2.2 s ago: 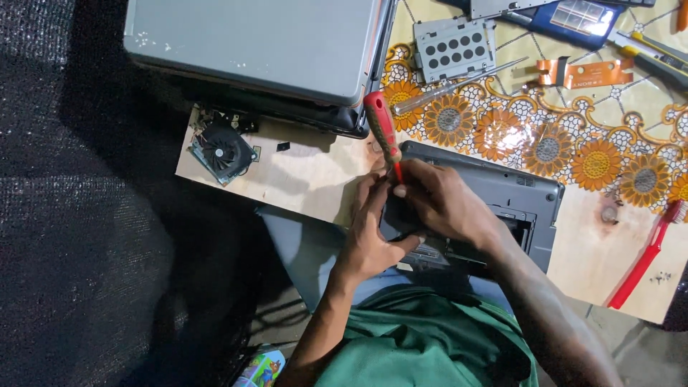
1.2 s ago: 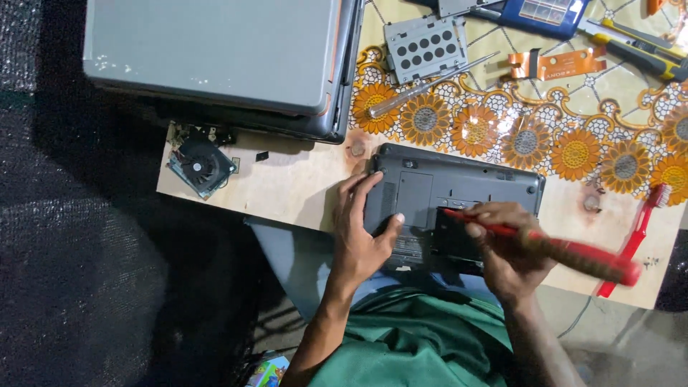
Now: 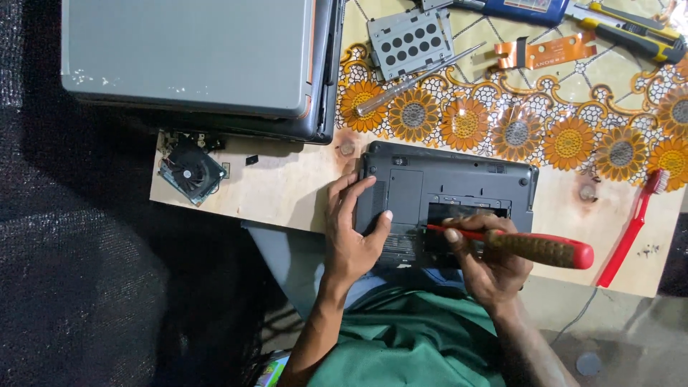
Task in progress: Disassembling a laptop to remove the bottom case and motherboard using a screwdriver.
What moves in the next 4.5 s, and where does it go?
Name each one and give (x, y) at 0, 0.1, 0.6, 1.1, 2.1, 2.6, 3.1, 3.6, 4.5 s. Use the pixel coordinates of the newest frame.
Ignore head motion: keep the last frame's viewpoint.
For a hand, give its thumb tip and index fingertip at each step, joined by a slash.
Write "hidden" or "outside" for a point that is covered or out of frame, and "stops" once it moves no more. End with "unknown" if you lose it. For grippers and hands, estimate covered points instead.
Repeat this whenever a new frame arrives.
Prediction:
red-handled screwdriver: (510, 242) (505, 245) (496, 232) (527, 256) (526, 247) (610, 211) (567, 208) (568, 206) (576, 194)
left hand: (389, 214)/(374, 176) (388, 214)/(375, 178) (378, 213)/(374, 179) (376, 205)/(361, 167) (389, 183)/(376, 164) (379, 191)/(367, 163) stops
right hand: (448, 233)/(463, 224) (444, 235)/(459, 228) (437, 228)/(449, 230) (472, 234)/(482, 233) (484, 231)/(482, 228) (582, 224)/(596, 226) (563, 219)/(579, 203) (565, 219)/(582, 201) (569, 202)/(590, 186)

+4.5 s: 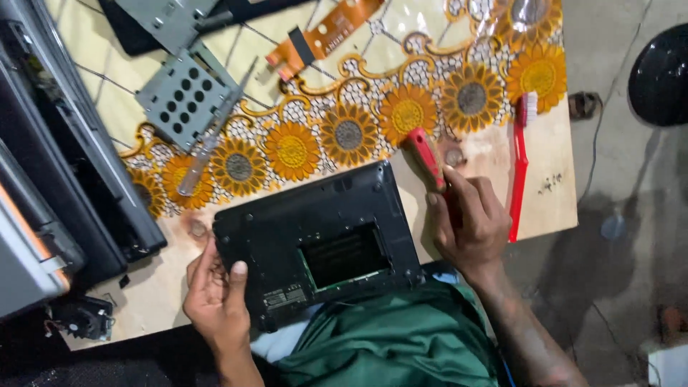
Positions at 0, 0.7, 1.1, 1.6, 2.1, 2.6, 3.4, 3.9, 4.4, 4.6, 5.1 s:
red-handled screwdriver: (437, 181) (306, 329) (376, 222) (334, 250) (302, 243) (242, 252) (234, 335) (231, 368) hidden hidden hidden
small black laptop: (318, 247) (317, 247) (309, 245) (309, 245) (309, 245) (309, 245) (296, 244) (298, 247) (296, 252) (305, 240) (313, 230)
left hand: (242, 267)/(214, 240) (227, 268)/(211, 241) (211, 273)/(202, 251) (212, 291)/(189, 254) (196, 303)/(170, 257) (208, 277)/(192, 245) (207, 264)/(193, 244) (212, 267)/(189, 239) (216, 269)/(186, 239) (219, 270)/(184, 238) (218, 269)/(180, 240)
right hand: (435, 191)/(447, 166) (442, 196)/(450, 171) (473, 179)/(478, 194) (466, 185)/(465, 163) (447, 187)/(455, 165) (427, 184)/(435, 160) (420, 197)/(438, 158) (420, 203)/(442, 163) (334, 227)/(354, 151) (332, 227)/(337, 151) (362, 210)/(356, 157)

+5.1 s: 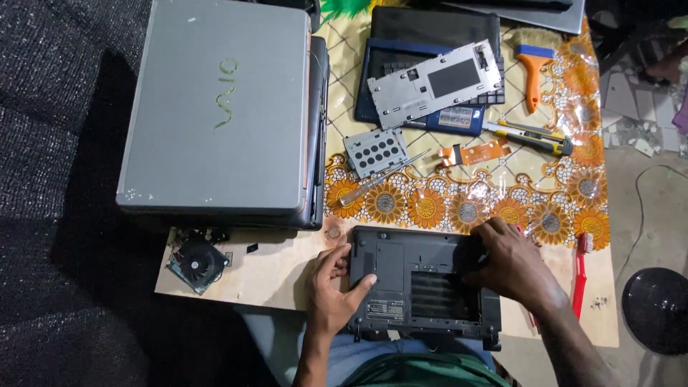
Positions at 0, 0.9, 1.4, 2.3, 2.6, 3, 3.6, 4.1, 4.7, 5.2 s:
left hand: (370, 278)/(349, 247) (371, 277)/(351, 244) (358, 244)/(356, 220) (360, 234)/(368, 228) (359, 230)/(369, 216) (362, 227)/(366, 208) (366, 221)/(374, 208) (358, 217)/(371, 210) (362, 218)/(376, 219) (363, 219)/(376, 220)
right hand: (469, 280)/(476, 239) (476, 280)/(466, 234) (478, 276)/(468, 231) (437, 248)/(449, 239) (426, 241)/(438, 233) (421, 246)/(426, 232) (398, 248)/(398, 231) (400, 246)/(396, 234) (386, 247)/(392, 231) (385, 244)/(388, 231)

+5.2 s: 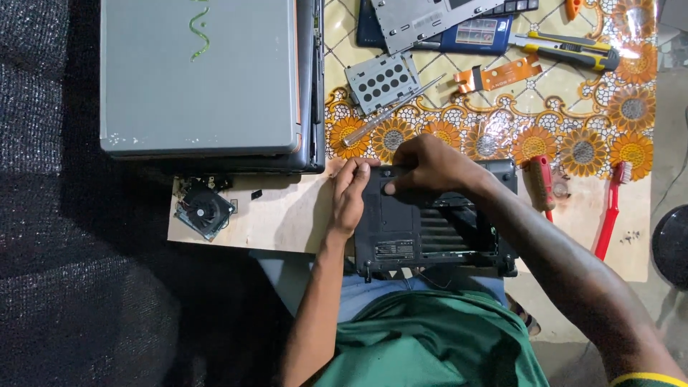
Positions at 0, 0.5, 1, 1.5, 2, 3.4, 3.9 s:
left hand: (366, 162)/(381, 164) (369, 164)/(379, 163) (380, 172)/(383, 161) (381, 219)/(362, 187) (394, 278)/(362, 226) stops
right hand: (391, 189)/(395, 176) (392, 191)/(400, 172) (391, 191)/(399, 168) (388, 193)/(398, 170) (416, 199)/(398, 169) (484, 265)/(507, 241) (490, 263)/(504, 242)

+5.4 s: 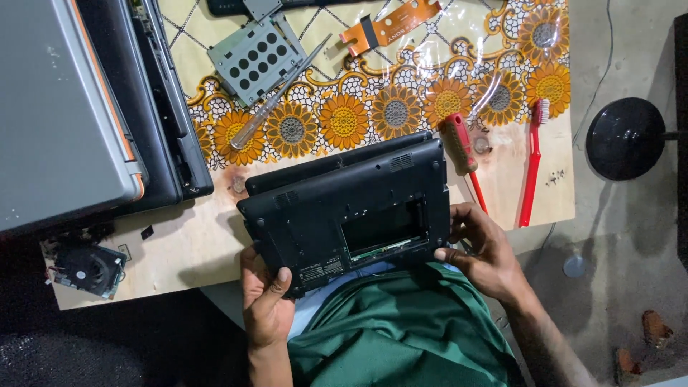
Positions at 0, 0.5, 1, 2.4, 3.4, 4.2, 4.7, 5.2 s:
small black laptop: (349, 217) (345, 212) (344, 213) (359, 228) (364, 257) (367, 256) stops
green motherboard: hidden hidden hidden hidden (413, 320) (405, 324) (401, 327) (405, 332)
left hand: (288, 274)/(265, 239) (289, 277)/(264, 239) (289, 279)/(261, 237) (230, 241)/(288, 209) (252, 244)/(284, 212) (232, 284)/(247, 257) (292, 308)/(313, 282) (291, 319)/(307, 288)
right hand: (438, 255)/(438, 223) (433, 237)/(432, 199) (441, 185)/(430, 180) (476, 226)/(460, 215) (501, 238)/(468, 254) unknown

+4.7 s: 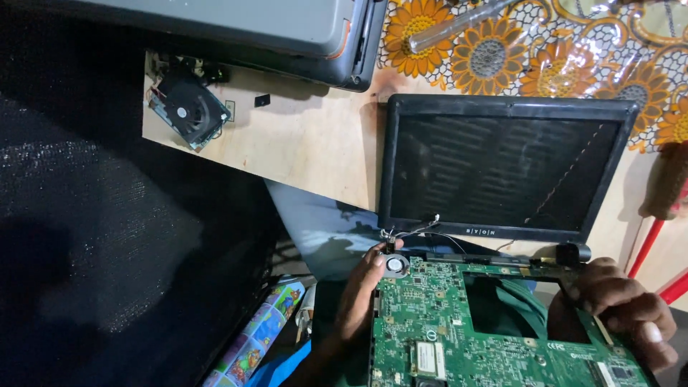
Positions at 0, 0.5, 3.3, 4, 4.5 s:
green motherboard: (500, 339) (499, 345) hidden (663, 125) (604, 108)

